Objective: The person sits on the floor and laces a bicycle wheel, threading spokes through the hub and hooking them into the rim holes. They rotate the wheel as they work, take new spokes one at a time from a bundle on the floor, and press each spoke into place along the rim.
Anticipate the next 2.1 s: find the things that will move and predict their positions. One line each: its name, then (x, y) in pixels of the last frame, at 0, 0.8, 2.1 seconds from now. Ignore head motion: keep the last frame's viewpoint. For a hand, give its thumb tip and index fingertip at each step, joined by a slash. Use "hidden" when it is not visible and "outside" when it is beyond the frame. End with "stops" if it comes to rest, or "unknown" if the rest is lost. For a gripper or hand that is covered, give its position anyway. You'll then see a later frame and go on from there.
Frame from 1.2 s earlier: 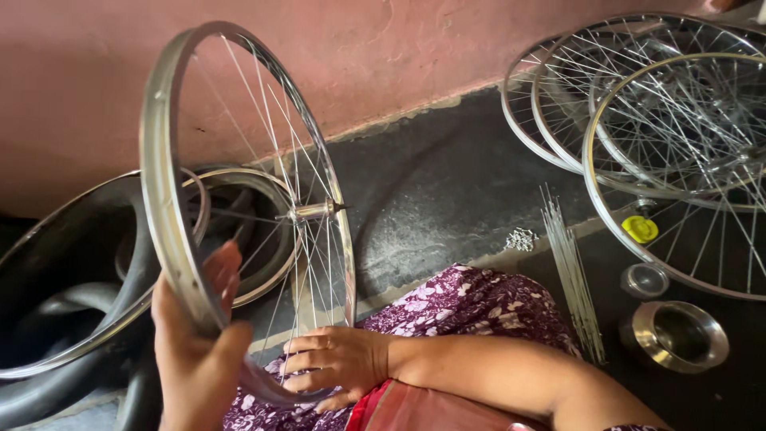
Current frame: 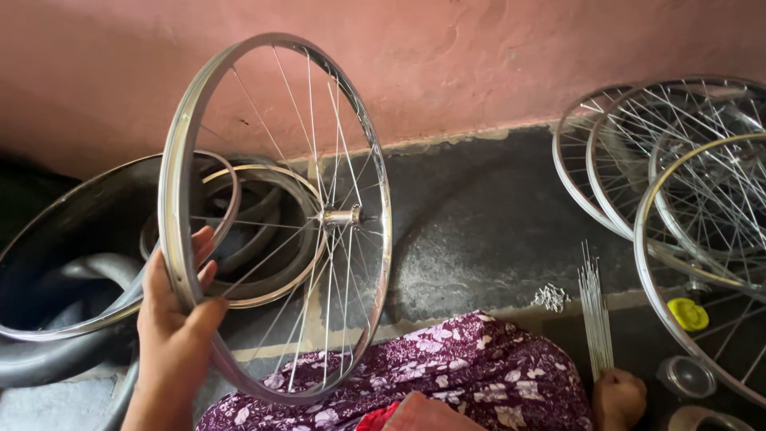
partly laced silver bicycle wheel: (328, 218) (316, 220) (312, 225)
left hand: (219, 304)/(179, 235) (175, 316)/(135, 248) (179, 340)/(131, 266)
right hand: (607, 351)/(605, 358) (602, 364)/(609, 370) (518, 304)/(512, 287)

